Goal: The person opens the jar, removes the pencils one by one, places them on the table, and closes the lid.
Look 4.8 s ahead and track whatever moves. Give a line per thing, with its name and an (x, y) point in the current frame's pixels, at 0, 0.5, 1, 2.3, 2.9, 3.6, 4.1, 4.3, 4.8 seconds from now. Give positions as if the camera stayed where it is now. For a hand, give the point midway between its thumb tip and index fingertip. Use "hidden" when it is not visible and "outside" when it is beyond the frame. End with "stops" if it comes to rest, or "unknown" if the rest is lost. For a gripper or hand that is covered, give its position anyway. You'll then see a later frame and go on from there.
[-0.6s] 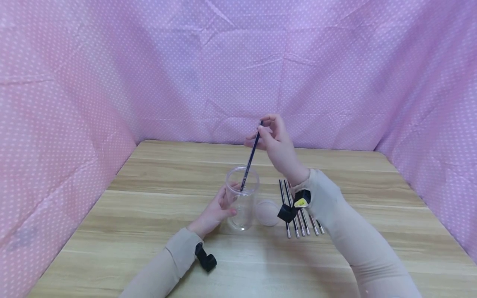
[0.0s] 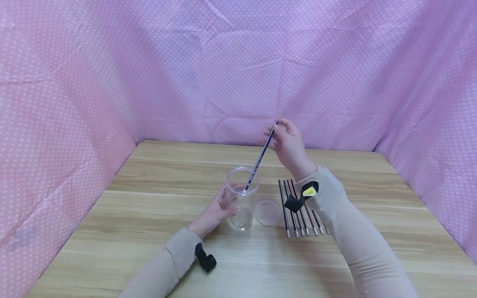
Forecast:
dark striped pencil: (262, 156) (277, 156) (284, 183) (328, 200) (329, 201) (329, 203) (327, 203) stops
right hand: (273, 122) (291, 126) (290, 151) (315, 172) (316, 178) (312, 179) stops

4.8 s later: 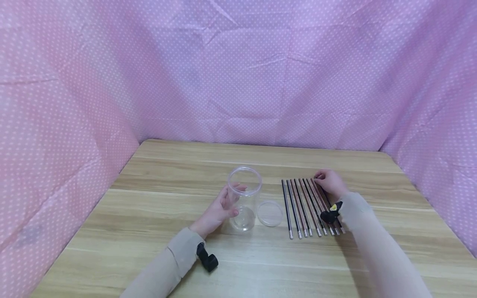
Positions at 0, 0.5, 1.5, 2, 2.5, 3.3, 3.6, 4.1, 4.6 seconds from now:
round clear plastic lid: (270, 213) (270, 213) (270, 213) (270, 213) (270, 213) (270, 215) (270, 214) (273, 198) (277, 182)
right hand: (315, 180) (316, 180) (302, 174) (281, 185) (266, 206) (264, 220) (264, 220) (270, 201) (276, 183)

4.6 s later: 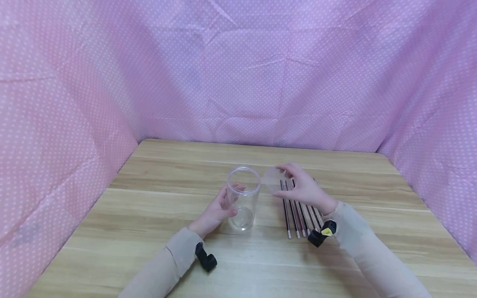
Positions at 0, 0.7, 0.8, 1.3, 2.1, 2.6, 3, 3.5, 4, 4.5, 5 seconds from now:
round clear plastic lid: (275, 180) (271, 175) (270, 175) (261, 173) (247, 179) stops
right hand: (274, 181) (269, 176) (267, 176) (258, 176) (241, 180) (238, 181) (238, 182) (239, 182) (240, 183) (239, 182) (244, 180)

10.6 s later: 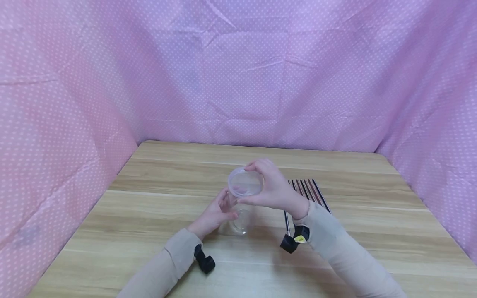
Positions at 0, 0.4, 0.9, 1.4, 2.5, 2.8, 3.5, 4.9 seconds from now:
right hand: (241, 188) (241, 188) (243, 188) (244, 188) (243, 187) (242, 190) (248, 180) (250, 185)

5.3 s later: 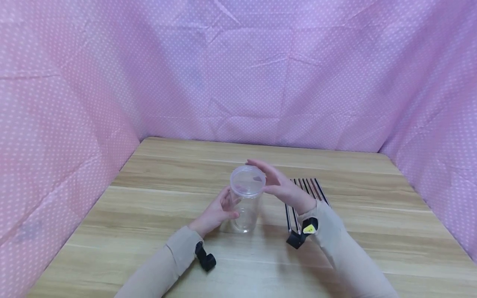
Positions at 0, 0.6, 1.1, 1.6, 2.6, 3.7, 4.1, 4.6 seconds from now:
right hand: (252, 175) (249, 175) (251, 178) (253, 185) (252, 178) (252, 186) (253, 177) (250, 176)

